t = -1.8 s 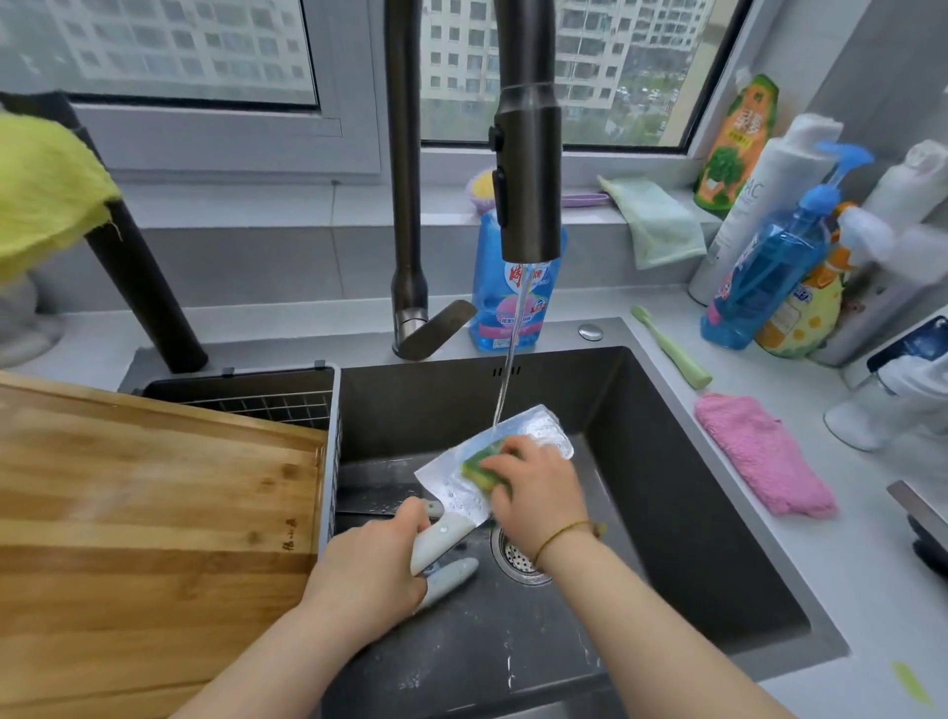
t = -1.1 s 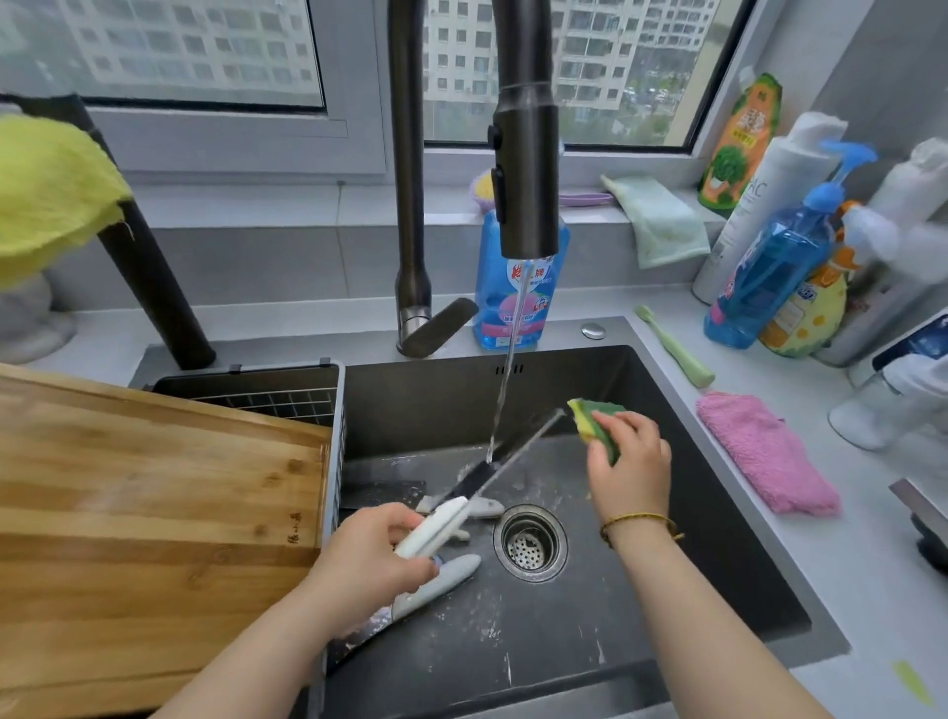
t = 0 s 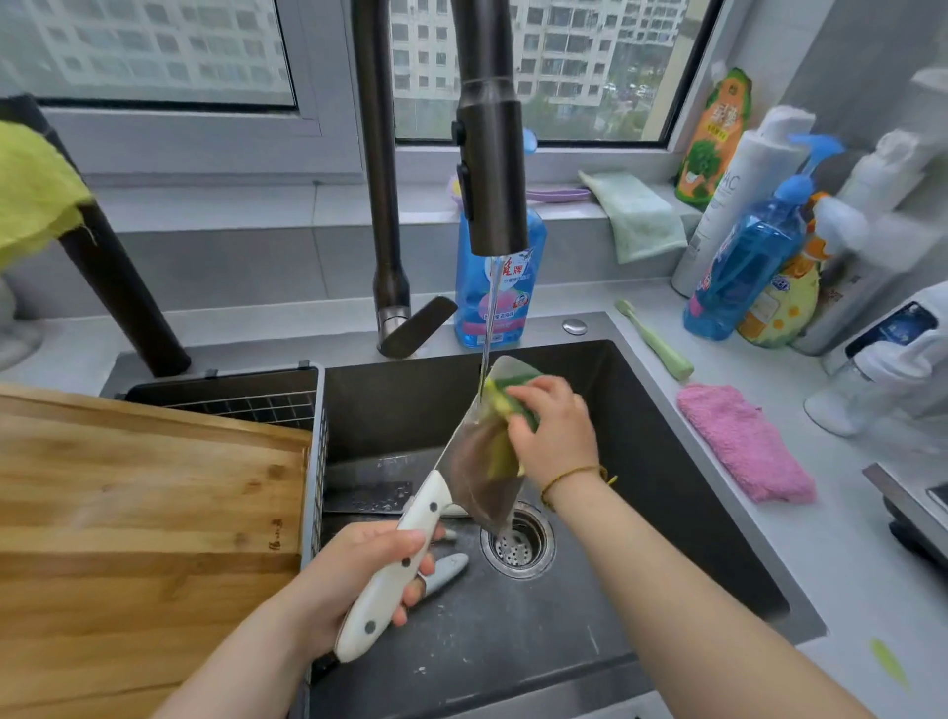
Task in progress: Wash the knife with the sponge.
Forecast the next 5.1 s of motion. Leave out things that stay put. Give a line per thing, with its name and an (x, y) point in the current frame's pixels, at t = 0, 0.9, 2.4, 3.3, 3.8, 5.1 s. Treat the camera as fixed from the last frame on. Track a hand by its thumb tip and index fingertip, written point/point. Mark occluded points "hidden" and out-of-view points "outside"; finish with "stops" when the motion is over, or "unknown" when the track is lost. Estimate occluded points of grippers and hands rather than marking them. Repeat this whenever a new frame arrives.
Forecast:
wide cleaver with white handle: (467, 463) (464, 489) (428, 478) (440, 457) (511, 478) (503, 470)
yellow and green sponge: (508, 403) (696, 600) (751, 653) stops
left hand: (430, 548)/(452, 548) (425, 571)/(421, 593) (389, 528)/(397, 499) (412, 514)/(406, 480) (397, 522)/(404, 523) (479, 515)/(486, 433)
right hand: (508, 402)/(502, 379) (711, 572)/(691, 549) (494, 463)/(471, 404) (438, 484)/(425, 499) (472, 502)/(479, 520) (535, 505)/(543, 508)

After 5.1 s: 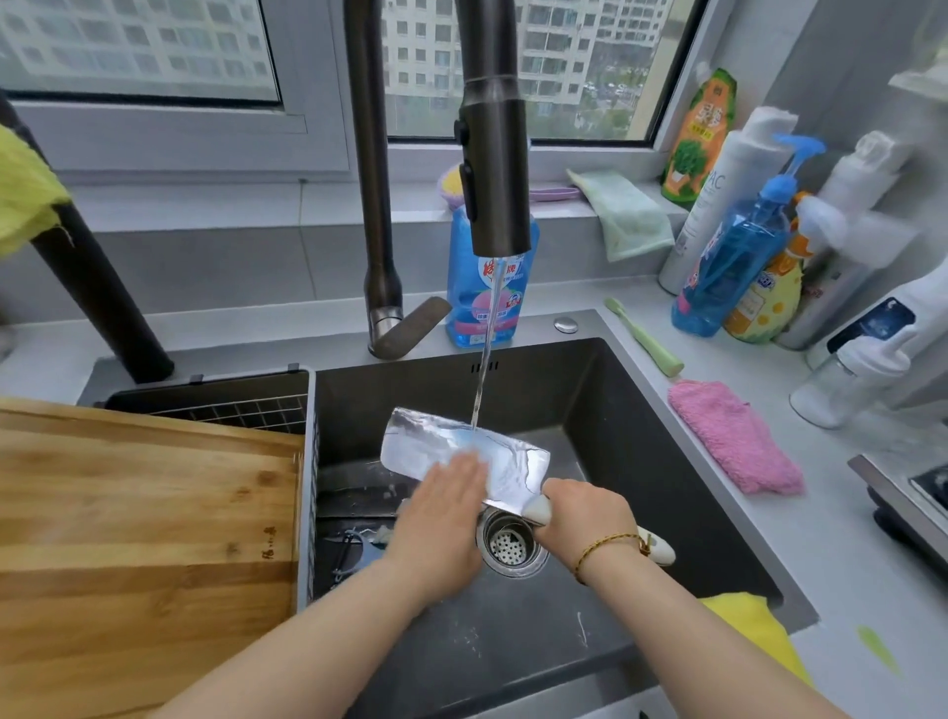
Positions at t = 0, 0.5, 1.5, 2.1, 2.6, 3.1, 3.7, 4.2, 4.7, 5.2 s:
wide cleaver with white handle: (501, 471) (471, 456) (409, 437) (281, 464) (232, 508) (271, 520) (296, 530) (295, 535) (262, 533) (262, 533)
left hand: (478, 517)/(484, 435) (487, 552)/(497, 461) (380, 578)/(382, 592) (264, 627)/(290, 626) (180, 679)/(175, 697) (226, 648)/(216, 663) (304, 664)/(268, 689) (292, 657)/(256, 696) (338, 507)/(319, 458) (349, 488)/(326, 434)
right hand: (534, 506)/(542, 508) (511, 498)/(510, 494) (379, 497)/(397, 528) (203, 511)/(193, 569) (281, 521)/(274, 529) (297, 549)/(296, 518) (300, 571)/(292, 540) (300, 577)/(299, 550) (414, 559)/(413, 539) (410, 511)/(407, 482)

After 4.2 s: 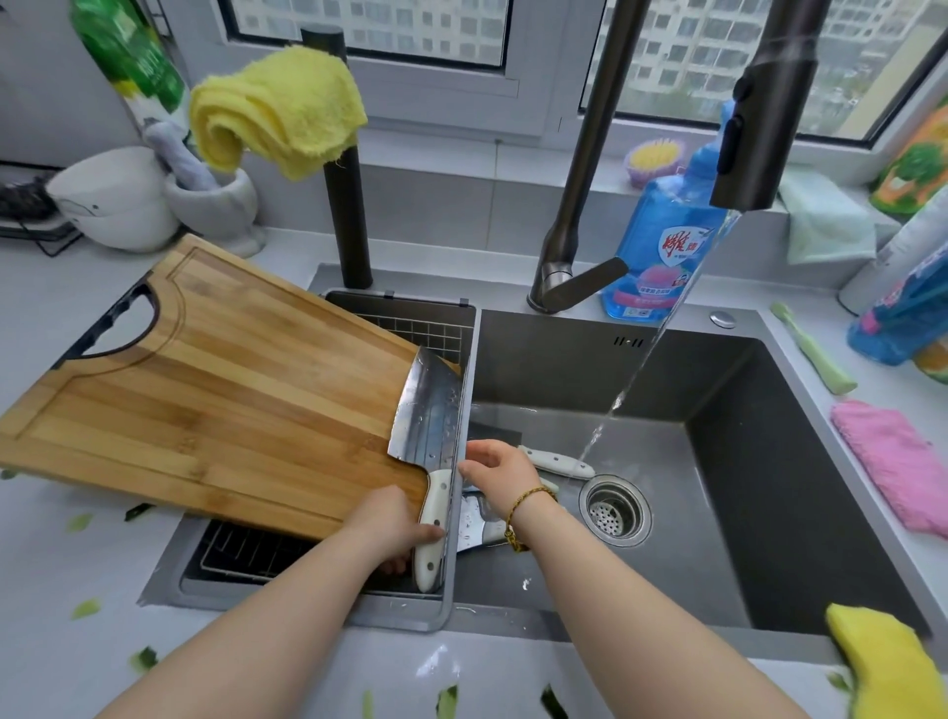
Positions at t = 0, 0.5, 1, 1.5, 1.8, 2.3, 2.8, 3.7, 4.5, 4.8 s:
wide cleaver with white handle: (432, 445) (413, 434) stops
yellow and green sponge: (889, 661) (889, 661) (889, 661) (889, 661) (889, 661) (889, 661) (889, 661) (880, 687) (677, 437) (661, 416)
tapered chef's knife with white handle: (526, 454) (526, 454) (526, 454) (515, 376) (528, 377) (676, 422) (921, 469) outside outside (829, 376)
left hand: (436, 527)/(412, 542) (500, 418)/(488, 375) (503, 409)/(490, 361) (494, 427)/(482, 405) (496, 407)/(488, 363) (571, 465)/(568, 479) (691, 503)/(694, 521) (668, 497)/(664, 528) (636, 469)/(636, 496) (590, 462)/(596, 491)
right hand: (461, 463)/(458, 446) (538, 489)/(535, 475) (529, 455)/(529, 431) (527, 469)/(529, 440) (532, 465)/(540, 444) (630, 487)/(638, 479) (687, 509)/(683, 495) (857, 673)/outside (676, 439)/(673, 397) (653, 416)/(656, 396)

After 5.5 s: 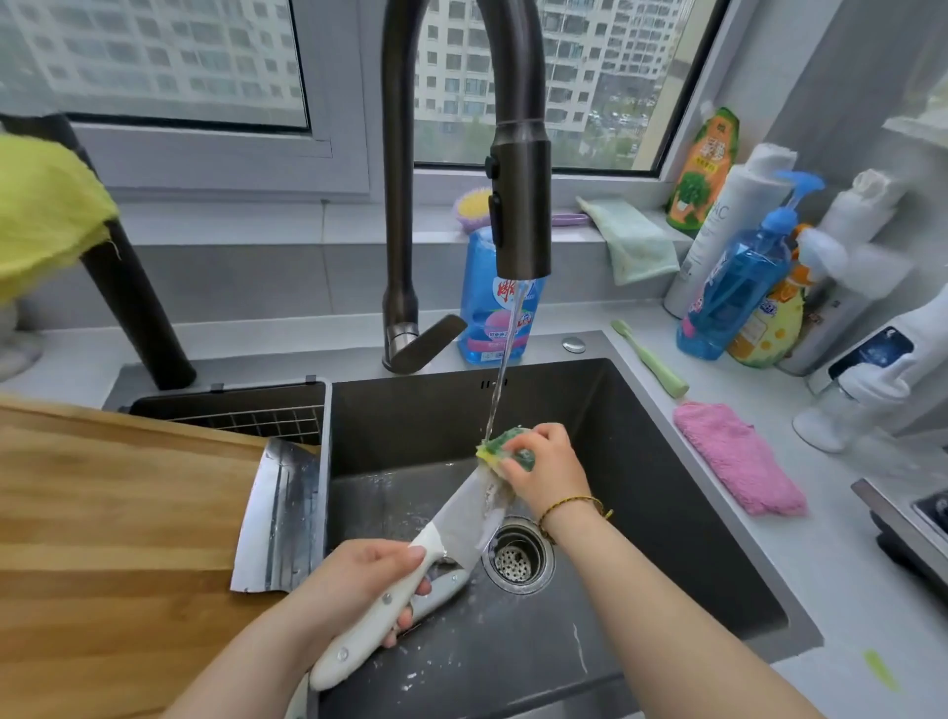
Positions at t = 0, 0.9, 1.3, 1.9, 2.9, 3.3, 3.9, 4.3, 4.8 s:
yellow and green sponge: (505, 449) (483, 466) (520, 494) (472, 488) (498, 483) (504, 476) (480, 494) (638, 544) (778, 692)
tapered chef's knife with white handle: (459, 523) (448, 520) (449, 503) (431, 503) (455, 507) (461, 508) (453, 509) (473, 505) (508, 528)
left hand: (426, 548)/(429, 584) (433, 579)/(416, 573) (418, 574)/(404, 545) (406, 530)/(405, 498) (436, 534)/(431, 501) (442, 534)/(436, 501) (440, 541)/(432, 503) (446, 544)/(436, 517) (475, 574)/(462, 539)
right hand: (494, 452)/(499, 442) (472, 468)/(476, 449) (510, 467)/(508, 457) (465, 489)/(466, 480) (483, 480)/(488, 468) (492, 474)/(495, 464) (467, 493)/(468, 477) (625, 502)/(617, 504) (765, 647)/(762, 632)

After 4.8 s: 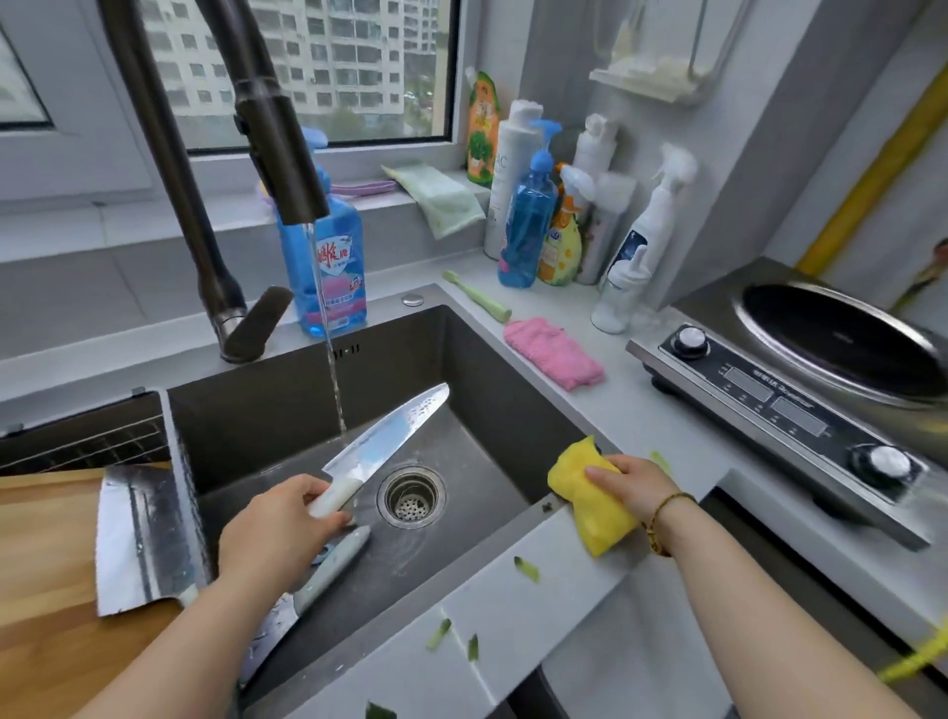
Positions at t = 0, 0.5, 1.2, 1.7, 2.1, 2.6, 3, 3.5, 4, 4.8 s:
yellow and green sponge: (592, 495) (577, 481) stops
tapered chef's knife with white handle: (370, 452) (342, 455) (308, 442) (306, 449) (304, 447) (323, 438) (370, 418) (346, 434) (362, 422) (370, 424)
left hand: (349, 497)/(333, 476) (327, 495)/(309, 475) (283, 482)/(275, 461) (287, 489)/(277, 466) (285, 486)/(272, 463) (304, 483)/(284, 465) (301, 478)/(294, 473) (323, 434)/(337, 438) (333, 459)/(337, 427) (333, 460)/(319, 390)
right hand: (578, 468)/(580, 463) (542, 433)/(547, 428) (358, 400)/(347, 423) (336, 423)/(333, 440) (341, 420)/(335, 443) (287, 460)/(288, 481) (356, 469)/(353, 477) (377, 454)/(388, 450) (396, 447)/(401, 439) (406, 448)/(415, 438)

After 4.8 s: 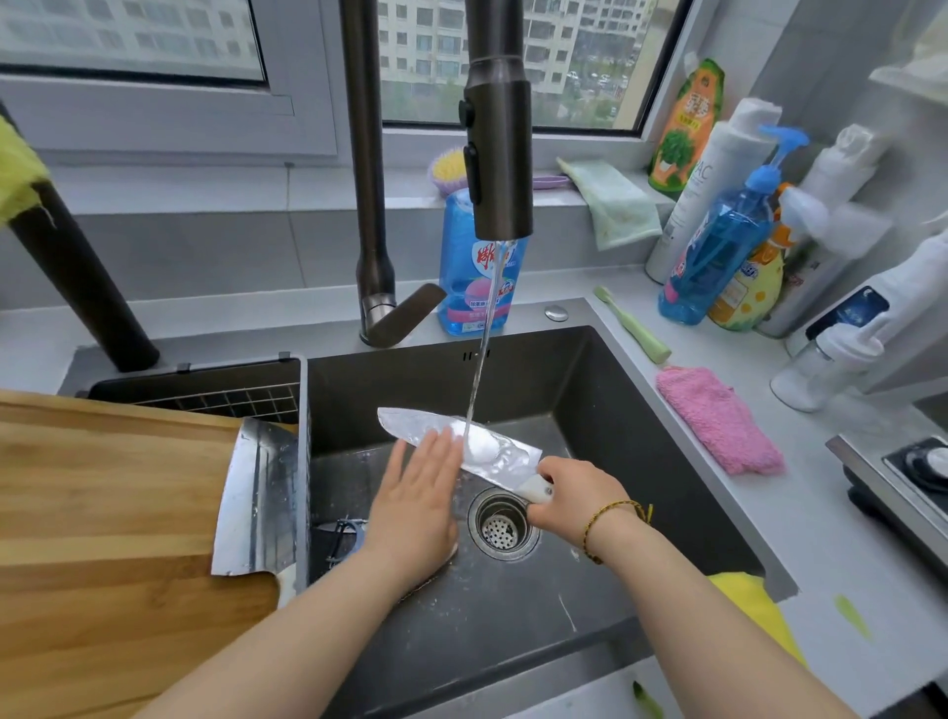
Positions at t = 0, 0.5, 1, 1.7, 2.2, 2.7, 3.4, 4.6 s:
tapered chef's knife with white handle: (496, 461) (487, 462) (455, 445) (335, 434) (217, 495) (258, 521) (277, 523) (264, 484)
left hand: (449, 487)/(452, 408) (445, 496)/(447, 425) (453, 528)/(454, 532) (347, 573)/(354, 573) (232, 619)/(217, 614) (259, 628)/(238, 635) (286, 618)/(269, 613) (342, 511)/(327, 440)
right hand: (528, 499)/(545, 495) (515, 504)/(535, 501) (452, 483)/(446, 508) (315, 477)/(289, 506) (253, 492)/(233, 514) (298, 483)/(271, 504) (289, 495)/(266, 513) (391, 558)/(380, 546)

